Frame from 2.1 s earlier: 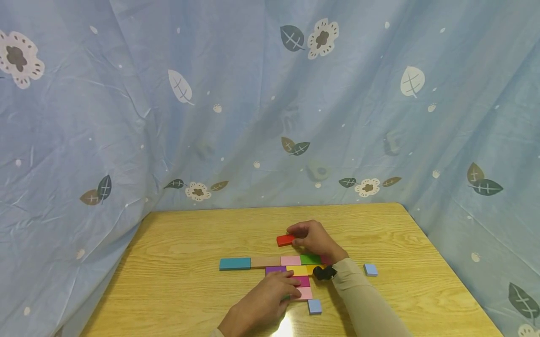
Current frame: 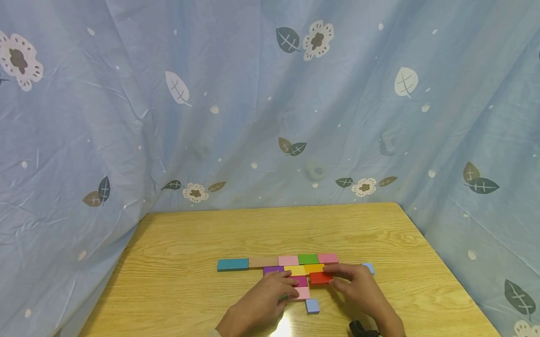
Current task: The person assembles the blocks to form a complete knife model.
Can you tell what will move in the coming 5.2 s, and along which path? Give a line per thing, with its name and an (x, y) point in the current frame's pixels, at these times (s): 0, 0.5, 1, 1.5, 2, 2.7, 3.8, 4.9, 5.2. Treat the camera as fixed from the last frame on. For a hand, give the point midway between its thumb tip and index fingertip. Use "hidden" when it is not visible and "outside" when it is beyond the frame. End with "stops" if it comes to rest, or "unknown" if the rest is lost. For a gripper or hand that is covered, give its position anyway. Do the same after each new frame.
small light blue square block: (369, 268) (369, 268) (369, 268) (369, 268) (369, 268) (369, 268) (343, 263) (331, 267) (331, 268)
right hand: (327, 278) (324, 280) (322, 283) (322, 284) (326, 276) (371, 263) (346, 261) (332, 268) (331, 269)

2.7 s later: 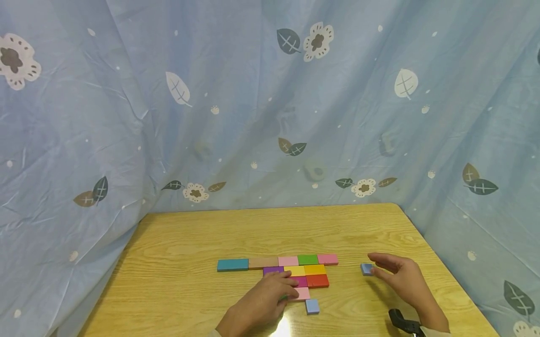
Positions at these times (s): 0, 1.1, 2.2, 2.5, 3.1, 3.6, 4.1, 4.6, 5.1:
small light blue square block: (367, 269) (343, 263) (331, 268) stops
right hand: (371, 264) (345, 262) (332, 269) (331, 270) (332, 268) (361, 278) (366, 291) (332, 299) (315, 308)

